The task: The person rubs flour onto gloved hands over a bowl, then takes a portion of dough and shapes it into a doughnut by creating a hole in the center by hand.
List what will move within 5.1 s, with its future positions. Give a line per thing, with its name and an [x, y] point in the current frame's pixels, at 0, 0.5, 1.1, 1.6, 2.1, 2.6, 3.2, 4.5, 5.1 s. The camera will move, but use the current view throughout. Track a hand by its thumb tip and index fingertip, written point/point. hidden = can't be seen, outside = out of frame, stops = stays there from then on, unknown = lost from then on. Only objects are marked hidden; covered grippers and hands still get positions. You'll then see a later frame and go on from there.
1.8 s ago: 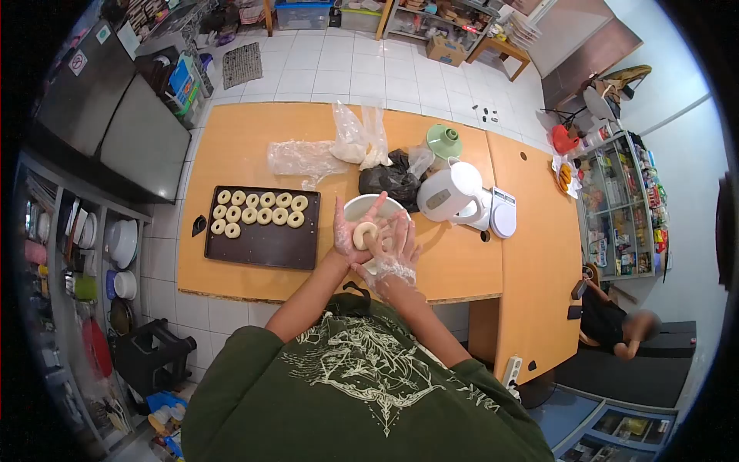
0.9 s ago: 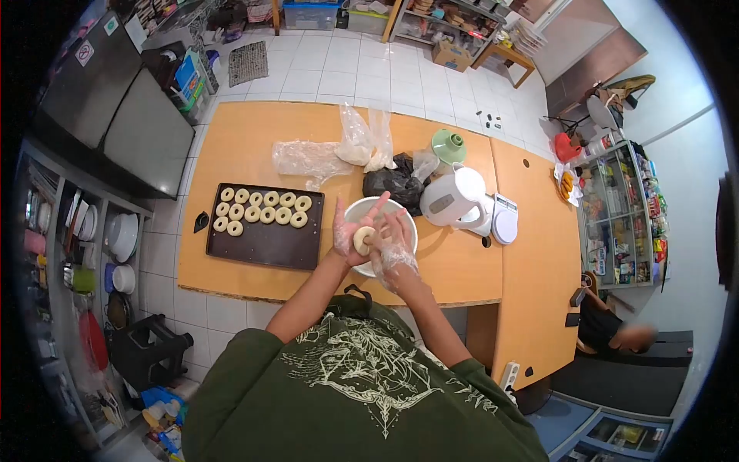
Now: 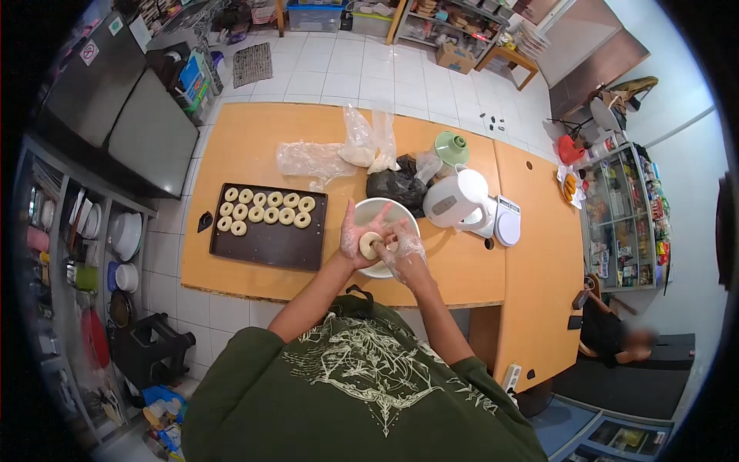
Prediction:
left hand: [347, 200]/[394, 204] [343, 195]/[394, 192] [343, 198]/[393, 199] [335, 201]/[383, 196] [340, 201]/[388, 201] [346, 204]/[394, 205] [343, 200]/[390, 200] [371, 238]/[373, 231] [368, 233]/[377, 231]
right hand: [378, 246]/[386, 239] [370, 259]/[375, 243] [364, 268]/[370, 246] [364, 265]/[376, 244] [371, 274]/[375, 246] [373, 276]/[373, 251] [374, 246]/[377, 235] [390, 233]/[383, 225] [382, 235]/[381, 224]

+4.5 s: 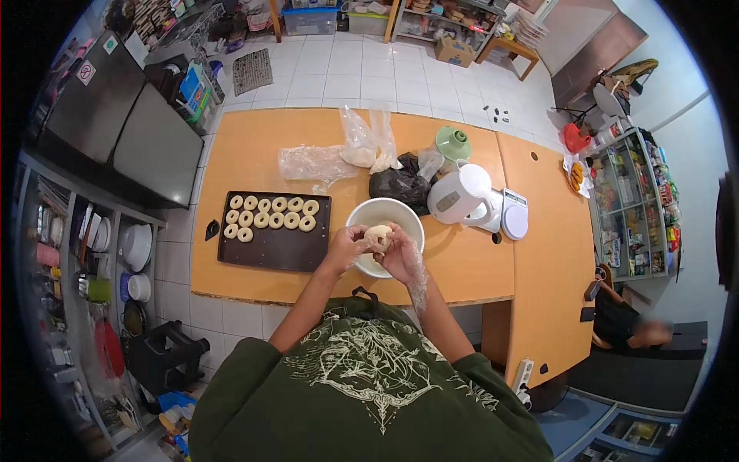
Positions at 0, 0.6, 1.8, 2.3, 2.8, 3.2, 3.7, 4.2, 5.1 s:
left hand: [373, 238]/[374, 232] [368, 234]/[378, 232] [365, 226]/[378, 229] [371, 236]/[379, 236] [369, 236]/[380, 235] [367, 228]/[383, 231] [364, 229]/[375, 230] [379, 243]/[380, 239] [374, 238]/[383, 237]
right hand: [391, 233]/[384, 225] [383, 236]/[381, 225] [385, 232]/[380, 231] [384, 239]/[387, 240] [384, 239]/[388, 229] [390, 231]/[384, 229] [378, 242]/[375, 238] [392, 234]/[394, 231] [389, 237]/[392, 225]

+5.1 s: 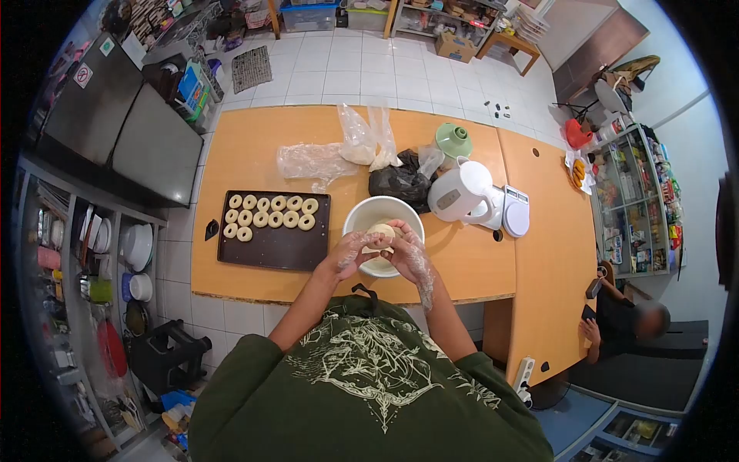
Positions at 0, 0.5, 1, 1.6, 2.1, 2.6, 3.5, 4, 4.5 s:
right hand: [388, 237]/[391, 224] [392, 229]/[381, 227] [380, 238]/[384, 225] [389, 231]/[382, 229] [382, 238]/[378, 235] [382, 240]/[385, 232] [384, 239]/[380, 232] [392, 231]/[385, 231] [385, 232]/[379, 229]

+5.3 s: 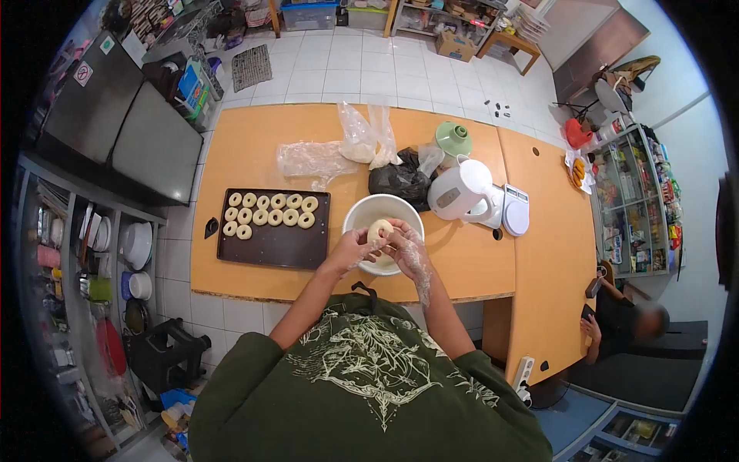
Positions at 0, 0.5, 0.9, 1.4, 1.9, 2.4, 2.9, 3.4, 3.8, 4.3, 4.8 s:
left hand: [380, 241]/[381, 233] [367, 231]/[377, 228] [365, 230]/[378, 227] [363, 233]/[375, 226] [368, 231]/[377, 227] [369, 228]/[379, 229] [368, 230]/[374, 229] [366, 227]/[375, 231] [371, 230]/[375, 228] [366, 221]/[378, 223] [373, 229]/[379, 224]
right hand: [386, 232]/[387, 222] [388, 230]/[388, 218] [384, 232]/[386, 221] [382, 231]/[383, 220] [378, 242]/[373, 234] [391, 232]/[388, 228] [391, 232]/[389, 228] [383, 235]/[385, 230] [382, 235]/[381, 230] [374, 244]/[377, 233] [385, 229]/[387, 222]

